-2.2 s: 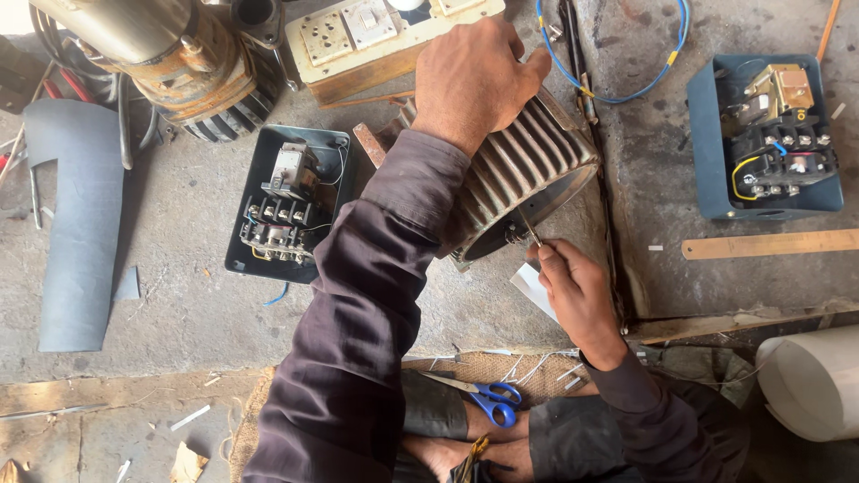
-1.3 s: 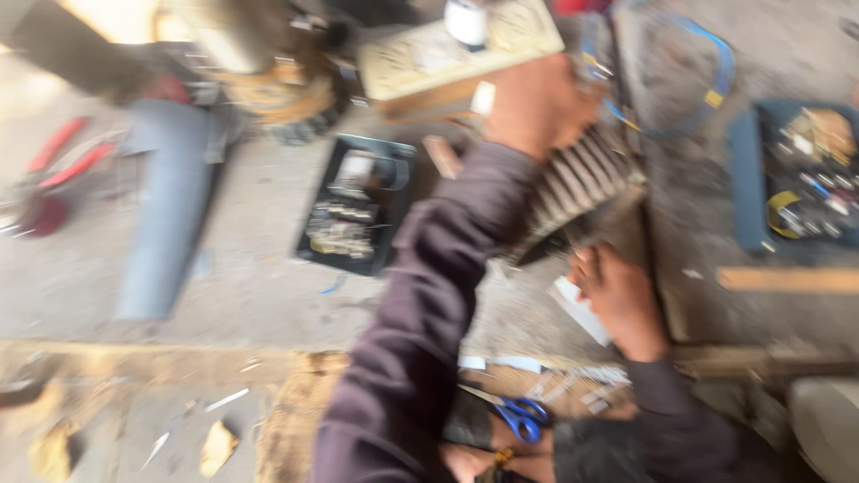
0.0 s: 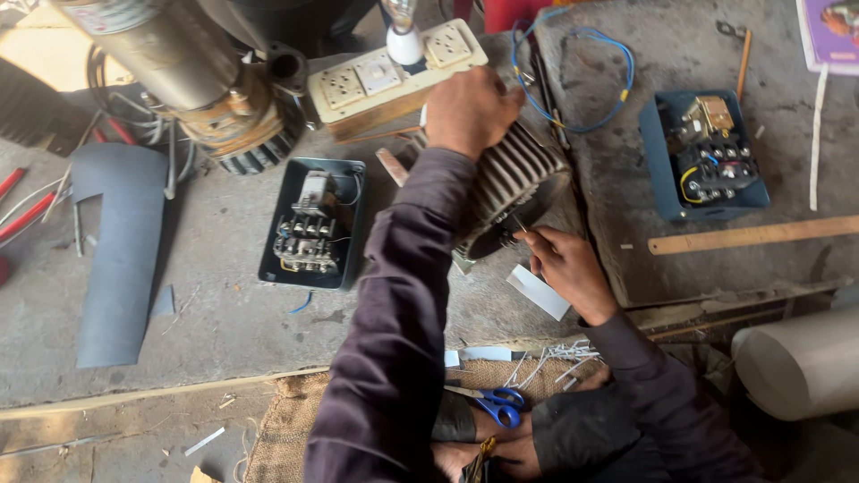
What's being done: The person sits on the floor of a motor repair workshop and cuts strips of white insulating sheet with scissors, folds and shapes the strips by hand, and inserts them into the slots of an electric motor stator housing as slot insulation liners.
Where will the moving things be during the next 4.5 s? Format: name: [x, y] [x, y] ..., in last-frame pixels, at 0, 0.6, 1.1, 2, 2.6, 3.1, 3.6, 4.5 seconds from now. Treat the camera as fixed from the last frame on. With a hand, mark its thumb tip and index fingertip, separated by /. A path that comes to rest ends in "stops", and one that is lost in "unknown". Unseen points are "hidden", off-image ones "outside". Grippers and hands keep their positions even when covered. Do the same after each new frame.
right hand: [526, 239]/[517, 238] [526, 235]/[524, 241] [534, 229]/[532, 235] [523, 232]/[528, 242] [515, 231]/[527, 229] [512, 227]/[523, 228] [522, 232]/[526, 223] [528, 227]/[528, 213]

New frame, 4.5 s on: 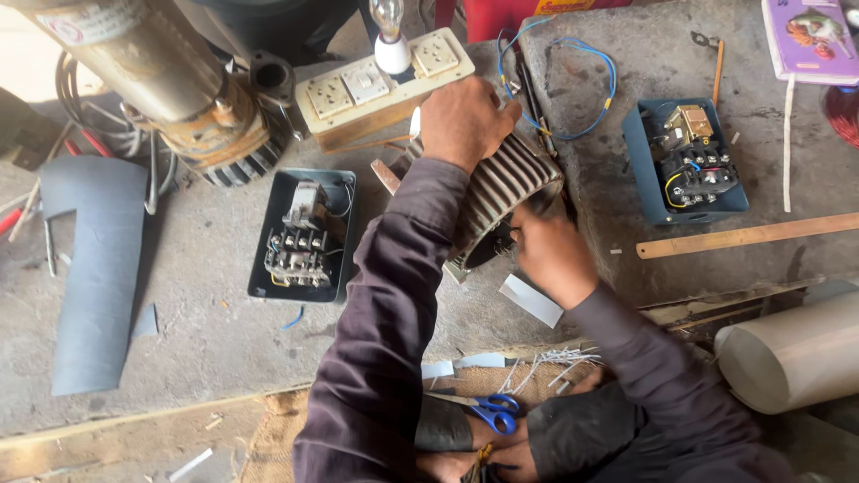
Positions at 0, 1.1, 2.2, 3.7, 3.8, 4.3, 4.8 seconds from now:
green-handled screwdriver: hidden [526, 275] [510, 226] [532, 247] [532, 247] hidden hidden
ribbed motor stator housing: [493, 185] [476, 191] [483, 192] [497, 191] stops
left hand: [518, 106]/[494, 108] [500, 108]/[475, 109] [507, 108]/[480, 108] [529, 102]/[499, 93] stops
right hand: [519, 235]/[519, 220] [532, 285]/[536, 275] [515, 232]/[515, 225] [533, 250]/[532, 238] [532, 249]/[531, 237] [523, 233]/[524, 225] [523, 240]/[524, 230]

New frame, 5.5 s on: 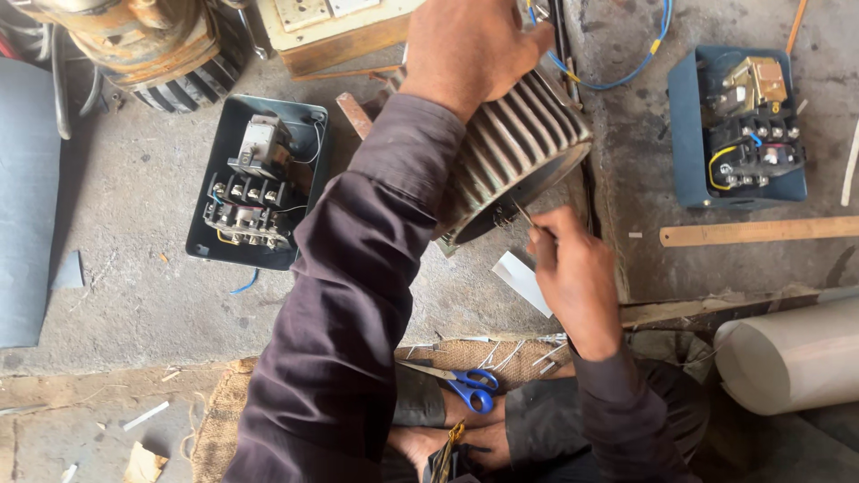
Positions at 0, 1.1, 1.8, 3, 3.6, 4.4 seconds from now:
green-handled screwdriver: [534, 228] hidden [517, 230] [651, 270] [710, 240] [710, 240]
ribbed motor stator housing: [501, 145] [508, 141] [481, 145] hidden [472, 130] [472, 130]
white insulating strip: [522, 282] [522, 282] [522, 282] [522, 282] [522, 282] [498, 277]
left hand: [544, 30]/[513, 17] [553, 30]/outside [527, 33]/[496, 33] unknown
right hand: [540, 230]/[542, 221] [521, 224]/[532, 204] [516, 232]/[519, 221] [644, 273]/[644, 258] [607, 291]/[608, 273] [499, 279]/[501, 257]

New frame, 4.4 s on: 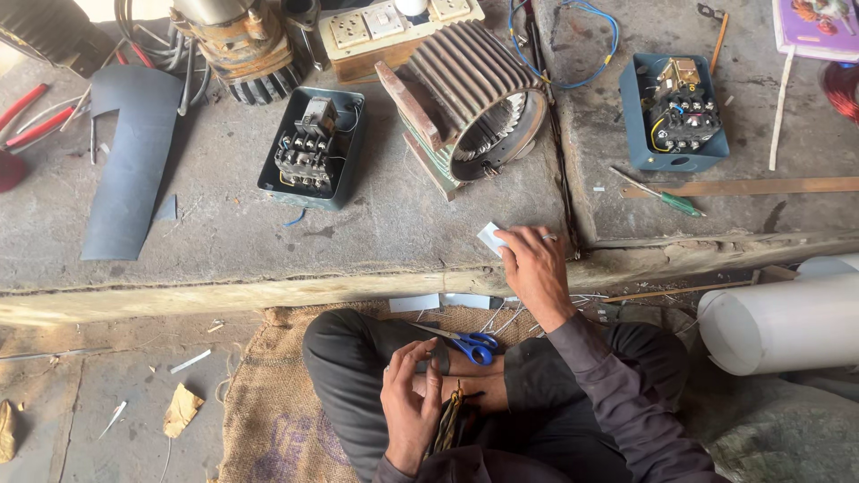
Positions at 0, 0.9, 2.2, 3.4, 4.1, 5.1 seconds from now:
white insulating strip: [494, 239] [498, 340] [502, 157] hidden [489, 342] [467, 349]
left hand: [434, 362]/[433, 342] [475, 348]/[475, 317] [417, 219]/[410, 206] [428, 236]/[424, 217] [474, 335]/[481, 334] [464, 376]/[465, 361]
right hand: [497, 251]/[498, 232] [492, 361]/[491, 331] [509, 164]/[511, 157] [513, 182]/[519, 165] [479, 351]/[498, 327] [490, 341]/[487, 326]

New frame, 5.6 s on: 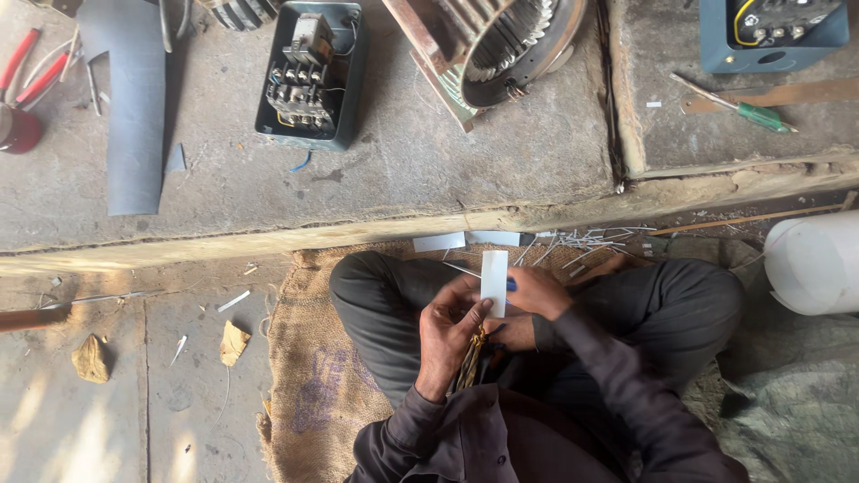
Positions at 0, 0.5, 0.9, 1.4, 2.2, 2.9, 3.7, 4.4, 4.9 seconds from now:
white insulating strip: [494, 282] [491, 258] [504, 256] [502, 251] [512, 244] [509, 240] [540, 255] [526, 279] [546, 112]
blue-handled scissors: [510, 284] [543, 322] [523, 327] [539, 320] [534, 322] [531, 314] [539, 328] stops
left hand: [486, 304]/[477, 281] [483, 278]/[487, 284] [491, 272]/[494, 280] [490, 266]/[493, 260] [507, 275]/[511, 271] [508, 278]/[505, 274] [532, 292]/[528, 277] [511, 280]/[504, 267] [459, 177]/[454, 165]
right hand: [489, 292]/[494, 275] [548, 360]/[530, 324] [526, 367]/[504, 329] [530, 354]/[528, 305] [534, 363]/[515, 318] [519, 344]/[537, 307] [527, 265]/[558, 217] [519, 284]/[514, 253] [551, 127]/[556, 115]

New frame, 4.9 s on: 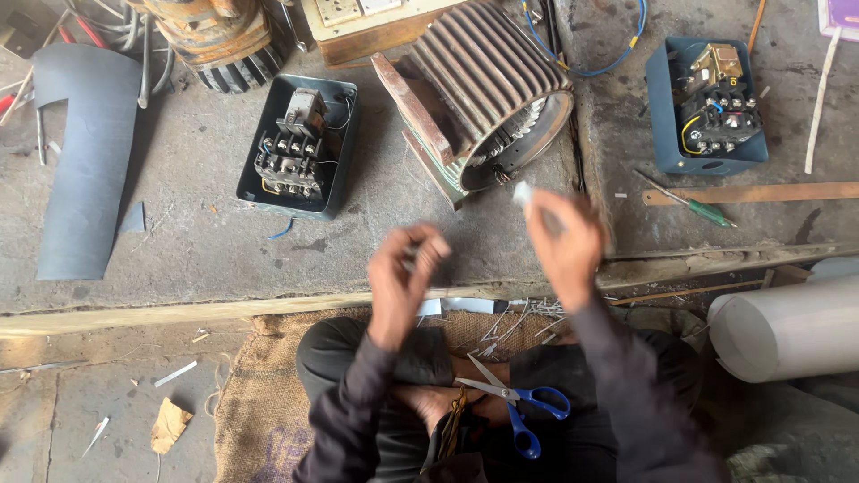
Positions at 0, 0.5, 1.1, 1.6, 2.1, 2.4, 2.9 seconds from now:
white insulating strip: [523, 195] [533, 166] [531, 167] [534, 166] [537, 163] [529, 147] [524, 147]
left hand: [442, 249]/[436, 237] [420, 219]/[415, 212] [423, 220]/[420, 212] stops
right hand: [528, 209]/[533, 199] [525, 154]/[529, 148] [523, 171]/[538, 148] [524, 172]/[544, 149] [528, 170]/[547, 149] [526, 158]/[537, 150] [527, 156]/[537, 147]

